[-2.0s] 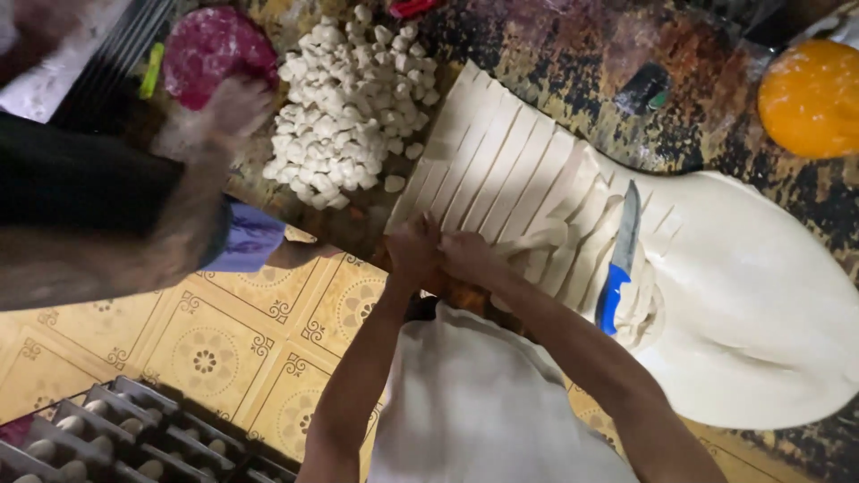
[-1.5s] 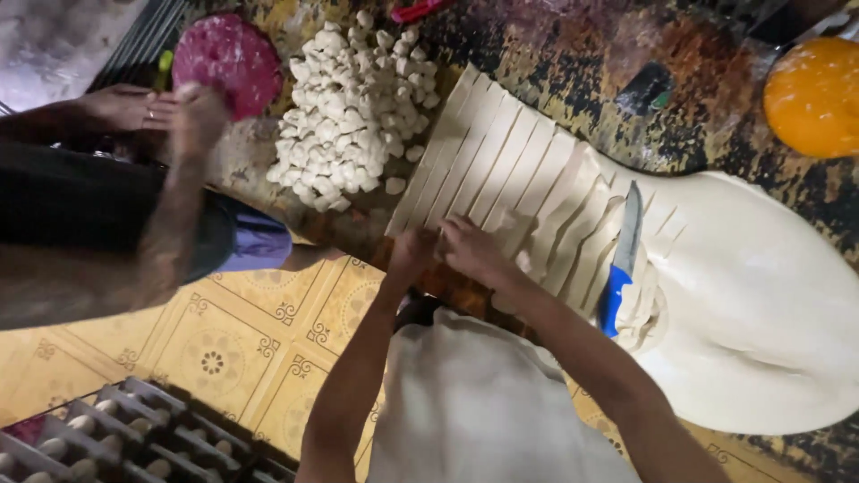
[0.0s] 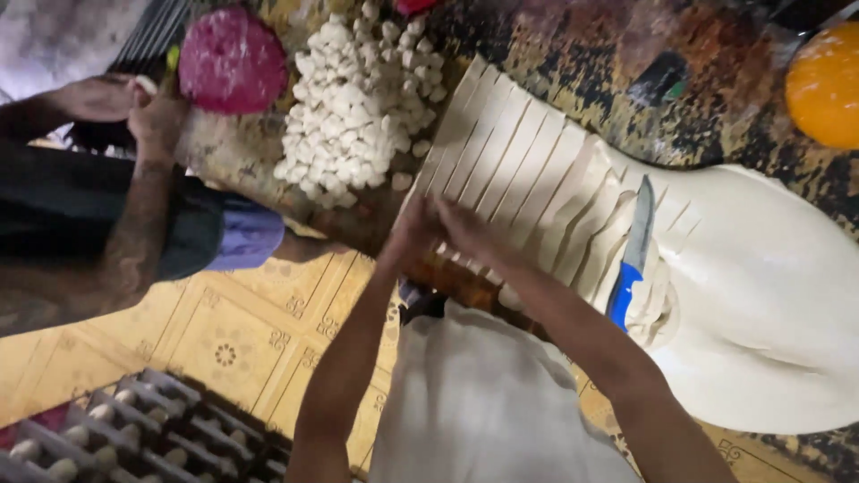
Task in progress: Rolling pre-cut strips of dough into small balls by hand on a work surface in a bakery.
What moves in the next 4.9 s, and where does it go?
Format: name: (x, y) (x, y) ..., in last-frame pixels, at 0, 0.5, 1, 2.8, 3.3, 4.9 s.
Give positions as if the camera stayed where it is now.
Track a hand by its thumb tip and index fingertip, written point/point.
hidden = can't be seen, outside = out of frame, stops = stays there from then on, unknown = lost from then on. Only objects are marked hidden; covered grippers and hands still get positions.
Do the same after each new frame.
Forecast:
short dough strip: (454, 247) (478, 234) (438, 238) (455, 233) (431, 245) hidden
left hand: (443, 212)/(427, 203) (433, 209)/(427, 225) (438, 244)/(428, 227) (448, 242)/(439, 242) (415, 177)/(399, 180) (440, 228)/(435, 248)
right hand: (438, 194)/(433, 208) (441, 255)/(449, 253) (441, 236)/(430, 218) (460, 230)/(449, 220) (443, 259)/(439, 254) (460, 258)/(460, 241)

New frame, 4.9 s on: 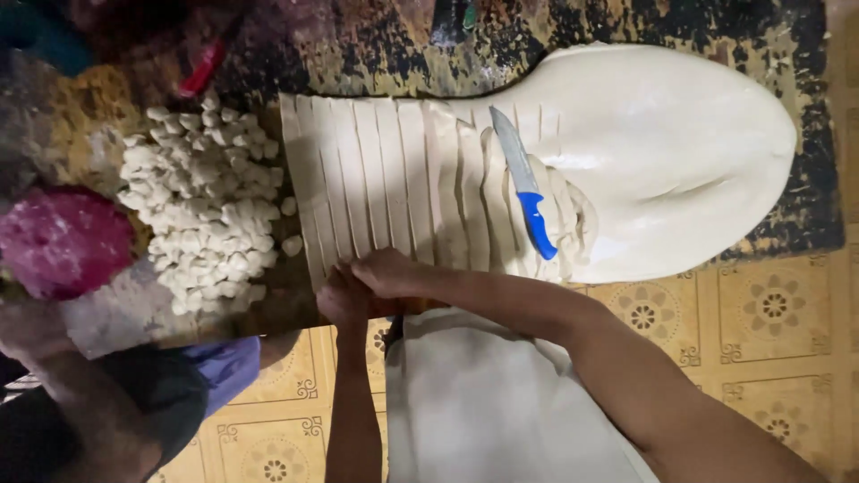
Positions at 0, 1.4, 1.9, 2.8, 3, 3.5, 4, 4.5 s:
long dough strip: (447, 185) (447, 185) (447, 185) (460, 167) (446, 192) (380, 271) (401, 261) (407, 254)
left hand: (339, 262)/(349, 281) (253, 273)/(221, 272) (394, 258)/(391, 258) (458, 99)/(460, 84) (430, 188)/(421, 180) (321, 316)/(297, 299) (357, 302)/(328, 279) (357, 281)/(344, 271)
right hand: (369, 280)/(358, 266) (292, 384)/(281, 376) (427, 263)/(423, 241) (484, 129)/(487, 89) (474, 143)/(477, 104) (429, 250)/(443, 229) (436, 256)/(441, 238) (452, 262)/(444, 245)

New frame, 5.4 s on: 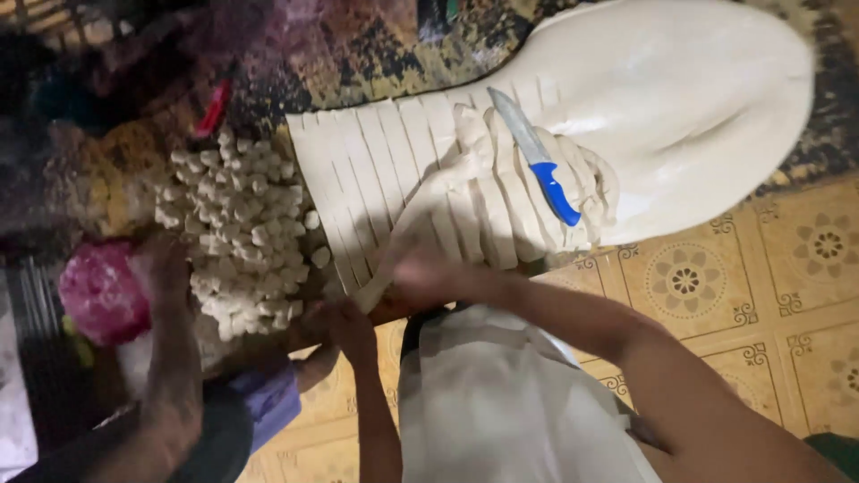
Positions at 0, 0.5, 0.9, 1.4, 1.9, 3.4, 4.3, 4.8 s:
long dough strip: (427, 204) (418, 216) (411, 224) (420, 216) (426, 205) (425, 209) stops
left hand: (339, 304)/(352, 310) (357, 300)/(372, 315) (291, 280)/(267, 286) (341, 294)/(346, 304) (290, 270)/(269, 275) (341, 280)/(346, 296) (335, 275)/(342, 291) (380, 300)/(364, 286)
right hand: (395, 262)/(392, 253) (378, 298)/(398, 305) (323, 328)/(322, 292) (358, 306)/(350, 291) (329, 302)/(321, 279) (373, 296)/(372, 289) (368, 293)/(363, 286) (359, 276)/(363, 274)

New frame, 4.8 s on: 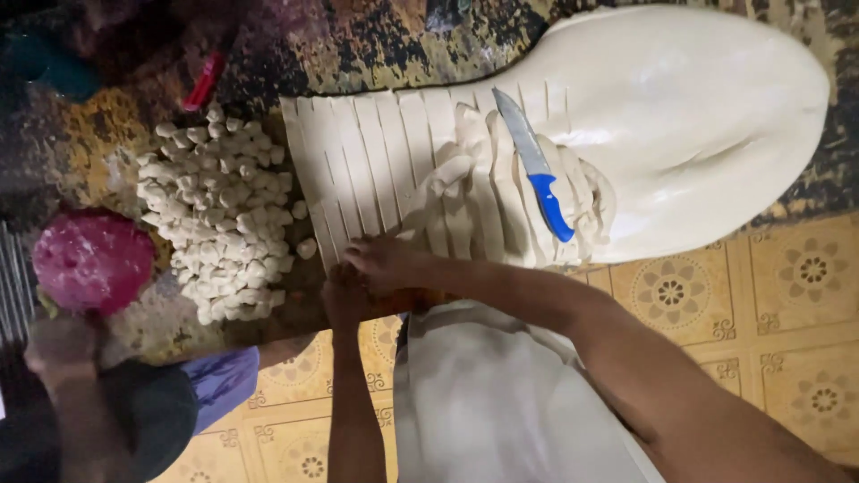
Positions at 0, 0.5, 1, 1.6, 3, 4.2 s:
left hand: (368, 285)/(353, 269) (272, 237)/(255, 231) (345, 262)/(353, 280) (344, 258)/(336, 256) (289, 239)/(283, 242) (376, 266)/(369, 272)
right hand: (347, 269)/(351, 265) (316, 309)/(316, 298) (367, 293)/(362, 272) (358, 264)/(342, 246) (339, 273)/(326, 284) (371, 303)/(349, 263)

